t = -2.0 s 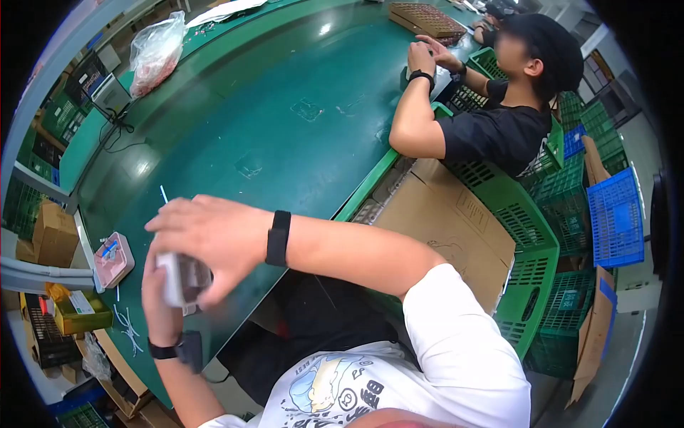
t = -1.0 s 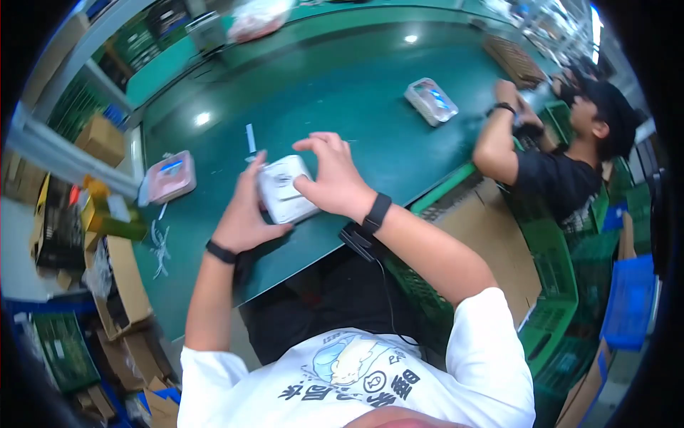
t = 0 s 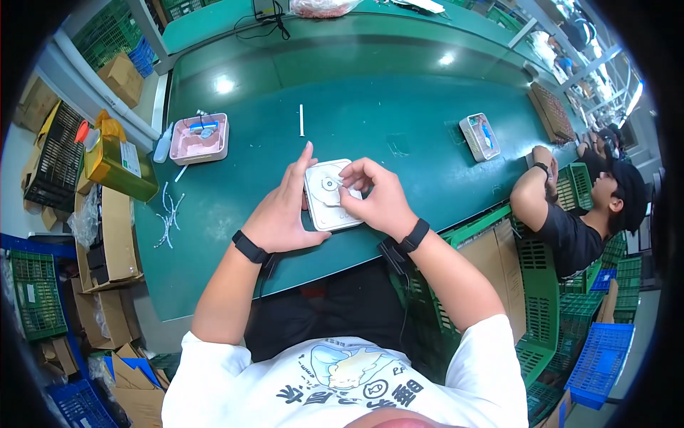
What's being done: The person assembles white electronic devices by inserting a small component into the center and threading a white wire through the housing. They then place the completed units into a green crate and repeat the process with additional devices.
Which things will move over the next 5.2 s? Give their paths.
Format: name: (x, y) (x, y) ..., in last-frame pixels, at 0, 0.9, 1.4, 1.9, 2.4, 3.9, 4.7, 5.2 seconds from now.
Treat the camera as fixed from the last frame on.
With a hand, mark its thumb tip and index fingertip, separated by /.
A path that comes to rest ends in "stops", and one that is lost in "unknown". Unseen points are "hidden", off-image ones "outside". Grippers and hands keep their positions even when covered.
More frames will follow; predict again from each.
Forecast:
left hand: (325, 235)/(307, 142) (326, 234)/(313, 145) (325, 234)/(313, 146) (325, 234)/(314, 146) (326, 236)/(317, 149) (303, 192)/(300, 184) (309, 191)/(308, 172) (312, 199)/(311, 170)
right hand: (337, 192)/(344, 183) (341, 183)/(345, 177) (345, 183)/(348, 172) (345, 185)/(348, 176) (345, 185)/(349, 166) (342, 188)/(324, 175) (336, 197)/(319, 182) (331, 202)/(321, 191)

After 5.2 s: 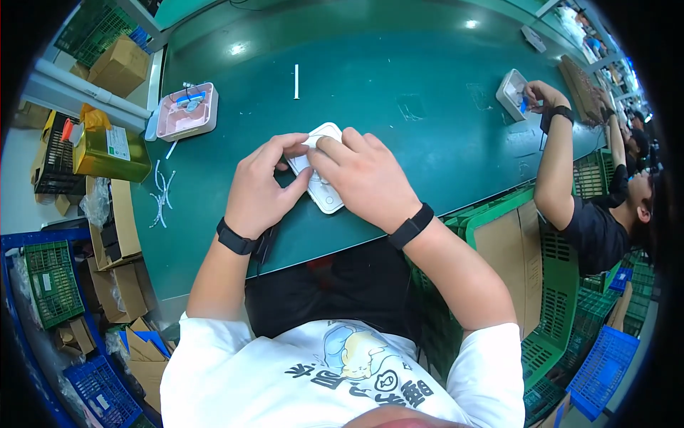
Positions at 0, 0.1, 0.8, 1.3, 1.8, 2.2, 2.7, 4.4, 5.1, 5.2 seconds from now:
white square electronic device: (322, 168) (320, 167) (314, 164) (318, 165) (318, 168) (322, 178) (309, 176) (324, 167) (296, 190) (310, 177)
left hand: (307, 170)/(304, 138) (304, 168)/(301, 136) (289, 169)/(288, 136) (309, 210)/(306, 140) (313, 208)/(313, 135) (305, 210)/(307, 138) (290, 210)/(303, 152) (321, 180)/(322, 166) (276, 161)/(296, 148) (265, 155)/(294, 152)
right hand: (330, 172)/(318, 160) (329, 172)/(321, 161) (306, 176)/(308, 164) (299, 187)/(304, 168) (309, 176)/(318, 181) (318, 173)/(325, 173) (318, 170)/(324, 163) (338, 171)/(344, 166) (311, 204)/(296, 154) (323, 196)/(319, 139)

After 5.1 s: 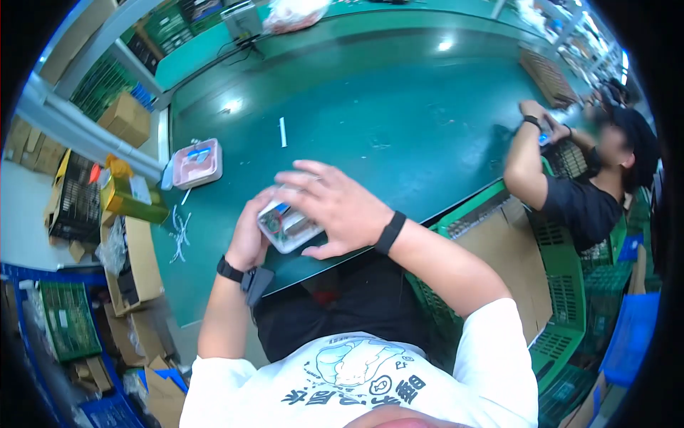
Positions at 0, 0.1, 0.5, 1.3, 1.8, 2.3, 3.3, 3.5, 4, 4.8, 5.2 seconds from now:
white square electronic device: (291, 221) (301, 210) (461, 112) (482, 105) stops
brown cardboard sheet with doodle: (508, 257) (508, 257) (508, 257) (492, 275) (529, 295) (586, 376) hidden outside stops
white square electronic device: hidden hidden hidden hidden hidden (517, 307) (517, 307) (517, 307) (517, 307) (509, 303) (478, 232)
white square electronic device: hidden hidden hidden hidden hidden (522, 329) (522, 329) (522, 329) (522, 329) (514, 328) (529, 247)
left hand: (272, 199)/(288, 188) (263, 196)/(287, 192) (311, 244)/(310, 220) (314, 269)/(307, 249) (317, 272)/(313, 251) (315, 273)/(311, 251) (334, 263)/(320, 240) (320, 262)/(303, 239) (318, 263)/(300, 238) (296, 264)/(297, 246) (302, 265)/(301, 248)
right hand: (303, 230)/(285, 189) (313, 224)/(302, 177) (442, 118)/(467, 104) (504, 343)/(502, 350) (570, 357)/(570, 353) unknown

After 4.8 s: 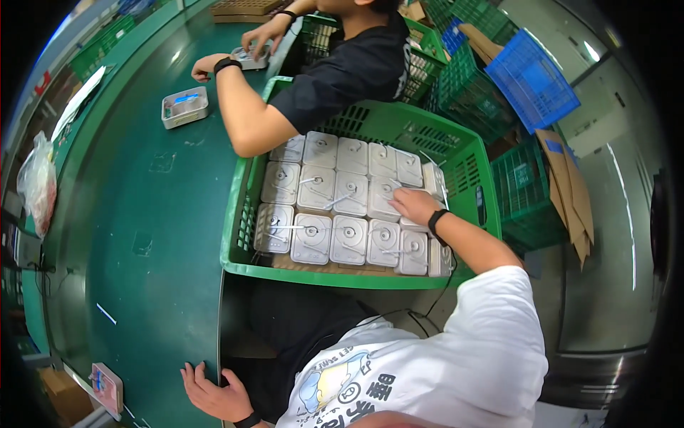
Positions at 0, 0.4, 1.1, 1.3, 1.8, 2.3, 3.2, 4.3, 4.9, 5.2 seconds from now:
white square electronic device: (385, 198) (229, 254) (154, 405) stops
white square electronic device: (414, 207) (285, 200) (154, 378) stops
white square electronic device: (316, 188) (316, 188) (316, 188) (316, 188) (316, 188) (314, 188) (130, 348) (153, 339) stops
white square electronic device: (351, 194) (351, 194) (351, 194) (351, 194) (350, 190) (352, 189) (163, 295) (178, 310) stops
left hand: (214, 374)/(197, 366) (215, 372)/(199, 366) (222, 367)/(231, 383) (221, 365)/(230, 382) (219, 370)/(228, 386) (222, 366)/(229, 381) (231, 361)/(234, 376) (148, 309)/(140, 299) (144, 310)/(135, 306) (141, 311)/(132, 308)
right hand: (391, 204)/(398, 201) (271, 263)/(282, 249) (220, 401)/(216, 389) (332, 163)/(342, 165) (321, 199)/(328, 191) (323, 193)/(331, 187) (157, 323)/(155, 306) (170, 292)/(161, 307) (165, 302)/(161, 311) (161, 303)/(160, 306)

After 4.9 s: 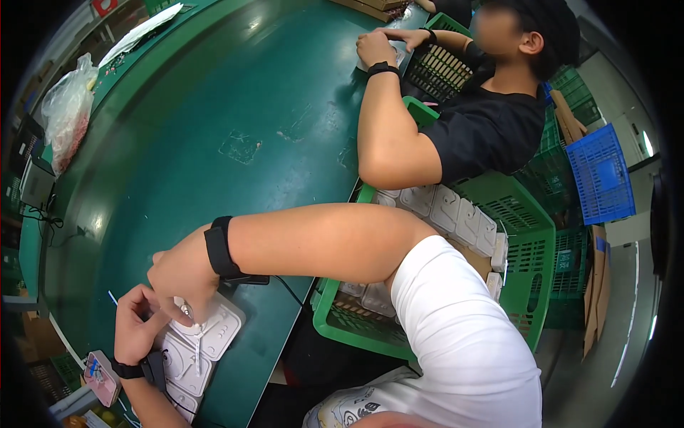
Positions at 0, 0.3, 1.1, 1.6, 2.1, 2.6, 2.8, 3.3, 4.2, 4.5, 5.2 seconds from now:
white square electronic device: (211, 324) (212, 323) (195, 305) (190, 302) (192, 300) (191, 301) (192, 301) (192, 307) (184, 295) stops
left hand: (170, 312)/(160, 305) (164, 310)/(153, 303) (154, 295)/(151, 289) (152, 292)/(149, 290) (153, 293)/(151, 289) (151, 294)/(151, 289) (151, 293)/(150, 287) (149, 298)/(149, 291) (161, 282)/(161, 277) stops
right hand: (205, 319)/(196, 325) (198, 319)/(197, 321) (179, 286)/(167, 284) (174, 283)/(164, 275) (172, 278)/(162, 267) (172, 283)/(159, 264) (173, 277)/(159, 266) (179, 292)/(167, 292) (185, 275)/(175, 274) (187, 279)/(177, 279) (178, 278)/(171, 268)

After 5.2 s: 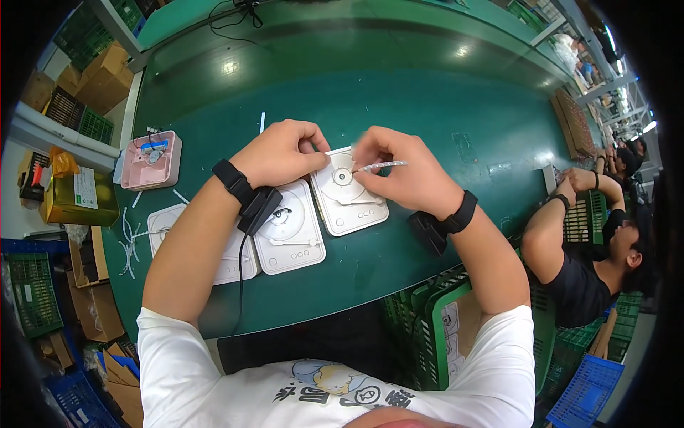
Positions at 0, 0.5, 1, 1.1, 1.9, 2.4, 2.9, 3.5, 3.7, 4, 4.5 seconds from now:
white square electronic device: (349, 190) (350, 190) (337, 194) (325, 194) (314, 194) (325, 197) (347, 197) stops
left hand: (323, 160)/(320, 156) (324, 160)/(320, 157) (303, 159)/(306, 156) (292, 156)/(295, 153) (301, 156)/(298, 150) (308, 157)/(311, 151) (327, 162)/(331, 154) (329, 166)/(328, 161) (326, 166)/(326, 161) (318, 181)/(314, 177) (315, 189)/(307, 186)
right hand: (358, 174)/(359, 162) (367, 177)/(367, 163) (350, 168)/(340, 145) (341, 163)/(330, 143) (315, 164)/(312, 141) (324, 171)/(318, 150) (349, 171)/(347, 151) (353, 168)/(363, 156) (355, 172)/(359, 160) (363, 172)/(341, 159) (360, 176)/(337, 168)

